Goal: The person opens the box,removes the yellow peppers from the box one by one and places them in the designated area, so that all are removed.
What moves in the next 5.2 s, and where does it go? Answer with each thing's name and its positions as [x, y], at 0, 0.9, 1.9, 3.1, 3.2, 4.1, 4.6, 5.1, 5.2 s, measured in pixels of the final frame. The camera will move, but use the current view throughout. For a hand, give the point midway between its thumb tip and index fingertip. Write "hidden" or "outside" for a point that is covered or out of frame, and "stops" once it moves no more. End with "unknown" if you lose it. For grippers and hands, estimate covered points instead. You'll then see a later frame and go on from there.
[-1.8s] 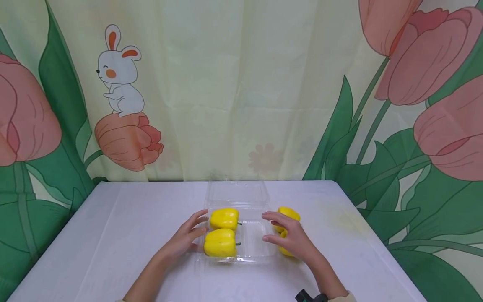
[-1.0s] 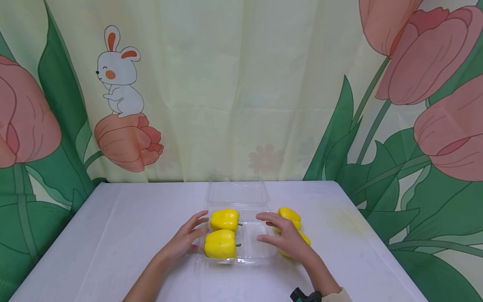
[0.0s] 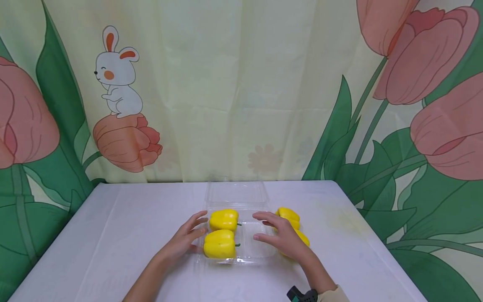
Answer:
right hand: [254, 227] [251, 225] [246, 224] [241, 222] [241, 222] [237, 221] [235, 220] stops

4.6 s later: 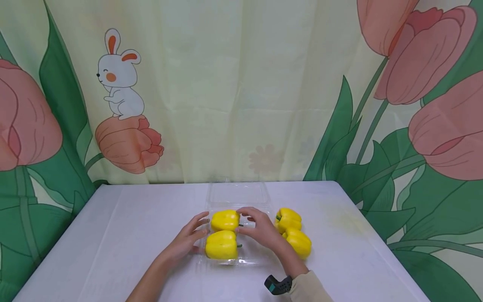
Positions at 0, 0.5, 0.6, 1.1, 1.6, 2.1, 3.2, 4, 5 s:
yellow bell pepper: [225, 221] [225, 221] [225, 221] [225, 221] [225, 221] [225, 220] [227, 215] [232, 214] [237, 213]
right hand: [237, 221] [235, 221] [235, 220] [234, 220] [233, 219] [232, 218] [235, 213] [240, 211] [245, 210]

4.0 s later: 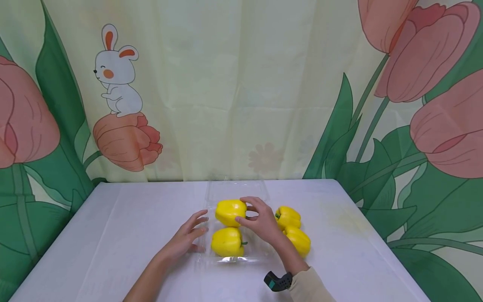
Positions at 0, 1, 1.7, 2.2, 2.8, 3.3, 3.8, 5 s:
yellow bell pepper: [231, 212] [236, 212] [239, 213] [242, 213] [245, 212] [246, 212] [250, 212] [263, 210]
right hand: [239, 209] [244, 208] [248, 209] [250, 209] [255, 210] [257, 209] [260, 209] [274, 208]

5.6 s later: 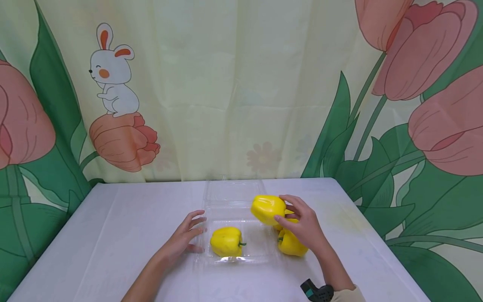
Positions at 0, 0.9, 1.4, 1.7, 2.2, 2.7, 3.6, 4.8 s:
yellow bell pepper: [269, 210] [279, 207] [284, 207] [287, 205] [288, 205] [293, 205] [303, 204] [311, 209]
right hand: [280, 207] [290, 204] [296, 204] [299, 203] [301, 203] [306, 202] [316, 201] [322, 206]

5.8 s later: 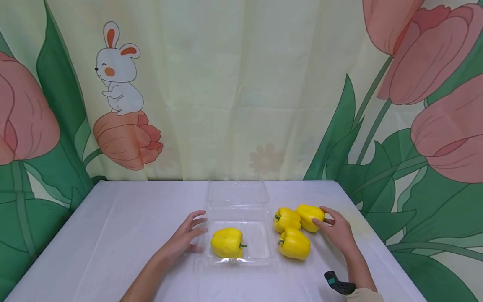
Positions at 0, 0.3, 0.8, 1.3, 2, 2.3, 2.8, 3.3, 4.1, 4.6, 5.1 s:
right hand: [320, 214] [320, 213] [322, 212] [326, 206] [307, 205] [298, 208] [284, 213] [271, 220] [252, 230] [243, 233] [239, 235]

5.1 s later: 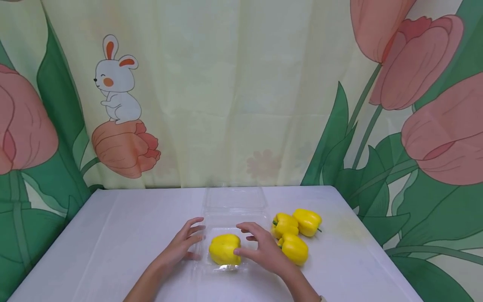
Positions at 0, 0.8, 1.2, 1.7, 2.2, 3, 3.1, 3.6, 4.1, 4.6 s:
yellow bell pepper: [225, 250] [225, 250] [225, 250] [225, 250] [225, 249] [231, 240] [232, 239] [235, 237] [236, 236] [241, 234]
right hand: [236, 239] [231, 242] [231, 244] [231, 245] [231, 245] [239, 236] [239, 235] [242, 232] [243, 232] [249, 231]

